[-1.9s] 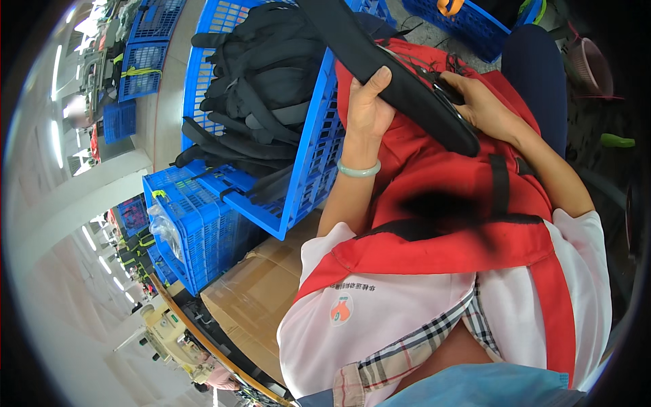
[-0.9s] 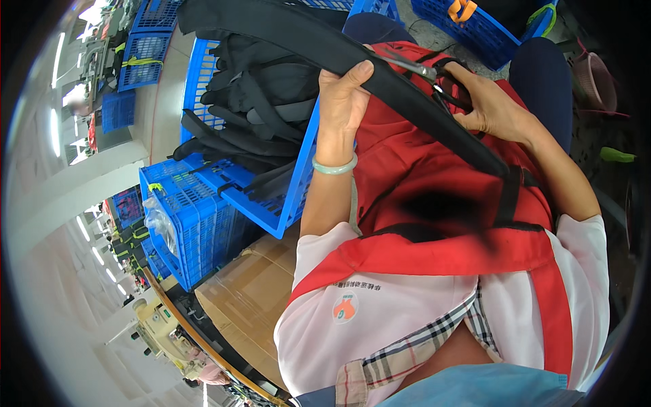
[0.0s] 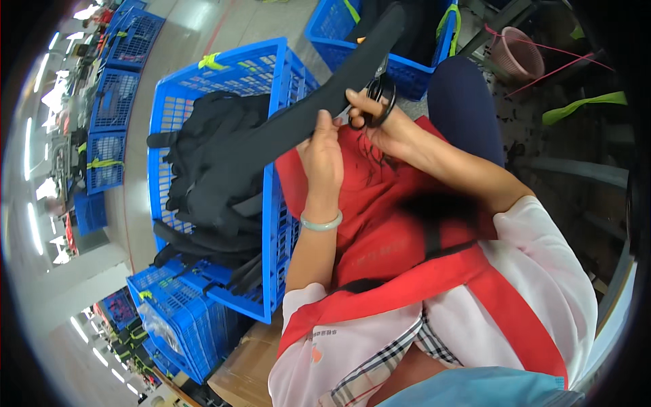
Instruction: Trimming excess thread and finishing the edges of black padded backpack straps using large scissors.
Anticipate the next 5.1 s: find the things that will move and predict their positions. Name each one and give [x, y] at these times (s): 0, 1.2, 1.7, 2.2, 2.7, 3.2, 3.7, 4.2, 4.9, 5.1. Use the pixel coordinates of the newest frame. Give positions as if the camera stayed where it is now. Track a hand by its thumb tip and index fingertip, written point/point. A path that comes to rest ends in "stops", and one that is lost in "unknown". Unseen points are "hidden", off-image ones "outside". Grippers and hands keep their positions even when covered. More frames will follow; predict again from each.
large black-handled scissors: [378, 92] [419, 27] [407, 30] [348, 51] [387, 101] [356, 76] [323, 79] [312, 63] [356, 154] [360, 158]
black padded backpack strap: hidden hidden hidden hidden hidden [248, 177] [223, 189] [265, 132] [256, 151] [248, 143]
left hand: [317, 115]/[315, 102] [265, 161]/[261, 155] [252, 213]/[241, 214] [226, 165]/[214, 155] [297, 178]/[301, 179] [249, 189]/[235, 177] [191, 211]/[216, 170] [306, 139]/[304, 118] [260, 144]/[259, 131] [257, 146]/[251, 132]
right hand: [350, 97]/[352, 100] [422, 35]/[421, 29] [417, 37]/[411, 26] [352, 67]/[346, 58] [390, 118]/[389, 109] [361, 97]/[361, 88] [309, 107]/[302, 91] [283, 86]/[289, 76] [354, 184]/[362, 163] [358, 186]/[367, 165]

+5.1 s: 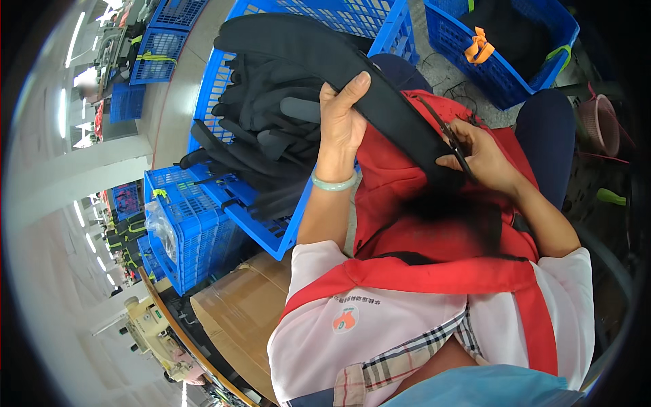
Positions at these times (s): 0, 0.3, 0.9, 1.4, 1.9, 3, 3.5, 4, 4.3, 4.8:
large black-handled scissors: [452, 138] [440, 109] [432, 112] [432, 110] [428, 115] [429, 110] [427, 101] [440, 102] [438, 107] [445, 110]
black padded backpack strap: [351, 71] [355, 70] [362, 74] [362, 79] [357, 81] [355, 75] [359, 66] [364, 67] [374, 71] [371, 73]
left hand: [365, 77]/[361, 62] [373, 82]/[369, 64] [394, 93]/[387, 76] [396, 99]/[390, 82] [378, 92]/[368, 72] [382, 86]/[371, 64] [392, 80]/[385, 60] [394, 80]/[388, 57] [405, 85]/[398, 67] [406, 90]/[400, 75]
right hand: [440, 164]/[455, 148] [439, 156]/[444, 126] [432, 153]/[443, 118] [429, 147]/[444, 124] [424, 148]/[441, 124] [427, 144]/[444, 117] [427, 138]/[446, 109] [436, 152]/[451, 103] [437, 153]/[453, 118] [442, 165]/[457, 115]

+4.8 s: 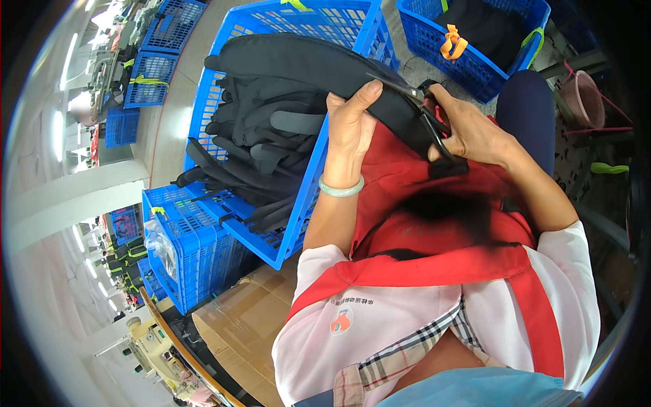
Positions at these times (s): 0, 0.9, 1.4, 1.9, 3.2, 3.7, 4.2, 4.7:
large black-handled scissors: [419, 100] [417, 106] [425, 105] [429, 103] [426, 104] [431, 97] [429, 91] [429, 85]
black padded backpack strap: [346, 73] [351, 79] [358, 77] [349, 72] [351, 84] [353, 77] [354, 70] [359, 70]
left hand: [379, 84]/[372, 72] [381, 92]/[370, 74] [389, 90]/[379, 73] [374, 77]/[365, 65] [373, 84]/[365, 74] [382, 85]/[373, 71] [371, 75]/[359, 62] [381, 76]/[367, 60]
right hand: [423, 151]/[432, 104] [423, 146]/[428, 118] [425, 147]/[438, 119] [427, 142]/[443, 113] [429, 149]/[441, 114] [431, 137]/[442, 109] [434, 147]/[449, 106] [433, 132]/[448, 105]

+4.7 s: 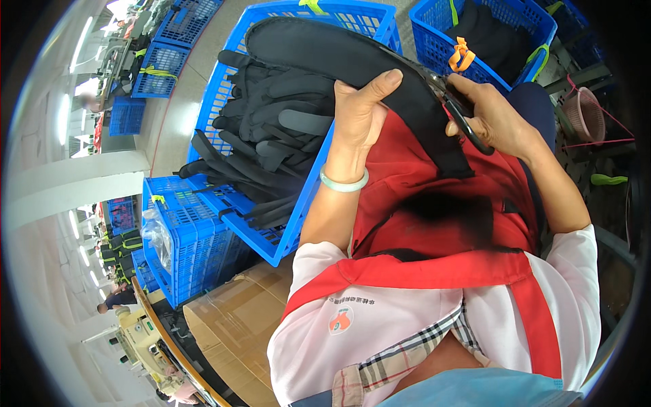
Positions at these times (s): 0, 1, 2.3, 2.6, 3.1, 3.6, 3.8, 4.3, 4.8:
large black-handled scissors: [439, 88] [436, 80] [424, 6] [451, 42] [437, 85] [405, 118] [408, 120] [409, 120] [428, 119]
black padded backpack strap: [376, 67] [376, 62] outside [394, 151] [388, 149] [376, 136] [377, 139] [376, 140] [380, 146]
left hand: [396, 75]/[385, 58] [384, 63]/[369, 42] [380, 15]/outside [409, 140]/[402, 128] [400, 104]/[398, 96] [369, 85]/[364, 80] [369, 87]/[364, 81] [367, 85]/[364, 83] [382, 92]/[376, 85]
right hand: [441, 131]/[455, 108] [439, 127]/[452, 96] [422, 24]/[404, 56] [421, 73]/[423, 71] [430, 117]/[442, 108] [401, 167]/[407, 131] [400, 160]/[412, 141] [403, 165]/[414, 145] [421, 150]/[432, 138]

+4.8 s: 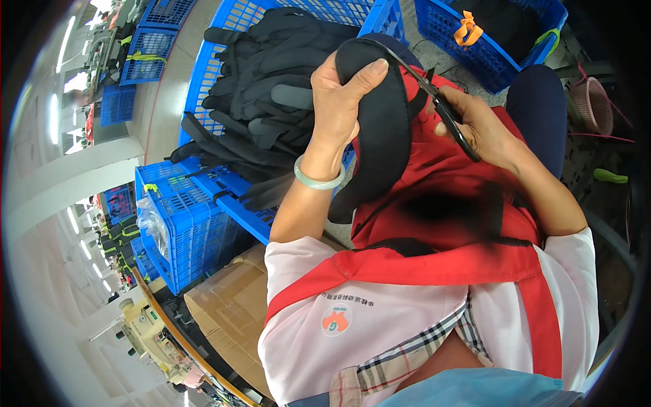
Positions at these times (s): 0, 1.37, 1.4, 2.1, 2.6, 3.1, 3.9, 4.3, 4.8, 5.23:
large black-handled scissors: [435, 97] [502, 116] [505, 117] [528, 119] [528, 119] [522, 109] [508, 120] [471, 127] [464, 128] [463, 127]
black padded backpack strap: [382, 127] [419, 158] [420, 159] [428, 178] [427, 183] [420, 176] [392, 93] [384, 86] [372, 78] [374, 81]
left hand: [384, 66]/[378, 58] [456, 121]/[454, 109] [459, 123]/[456, 111] [487, 151]/[486, 137] [490, 162]/[484, 152] [475, 157]/[475, 124] [452, 108]/[436, 60] [421, 105]/[412, 87] [421, 106]/[412, 88] [414, 105]/[407, 88]
right hand: [428, 131]/[439, 118] [503, 160]/[515, 131] [505, 161]/[518, 132] [537, 168]/[555, 119] [545, 164]/[556, 107] [545, 149]/[552, 96] [500, 148]/[516, 128] [472, 168]/[480, 136] [461, 167]/[471, 134] [466, 178]/[469, 133]

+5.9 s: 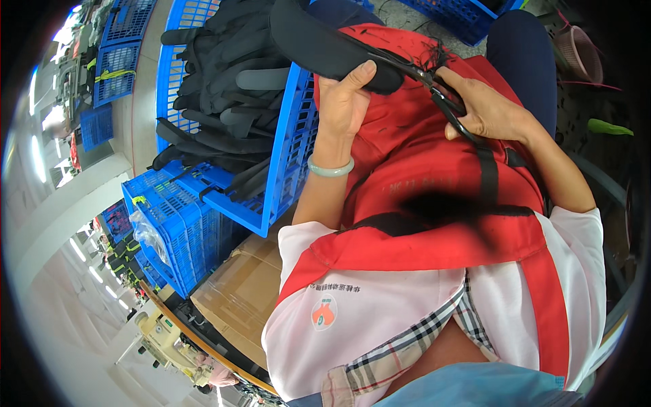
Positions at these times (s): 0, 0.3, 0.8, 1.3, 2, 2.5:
left hand: [374, 71]/[356, 46] [373, 72]/[355, 46] [378, 73]/[364, 47] [377, 71]/[363, 51] [372, 69]/[358, 49] [363, 64]/[349, 46]
right hand: [439, 134]/[452, 101] [435, 115]/[450, 104] [432, 116]/[445, 98] [428, 125]/[431, 84] [423, 114]/[429, 83] [424, 109]/[426, 76]

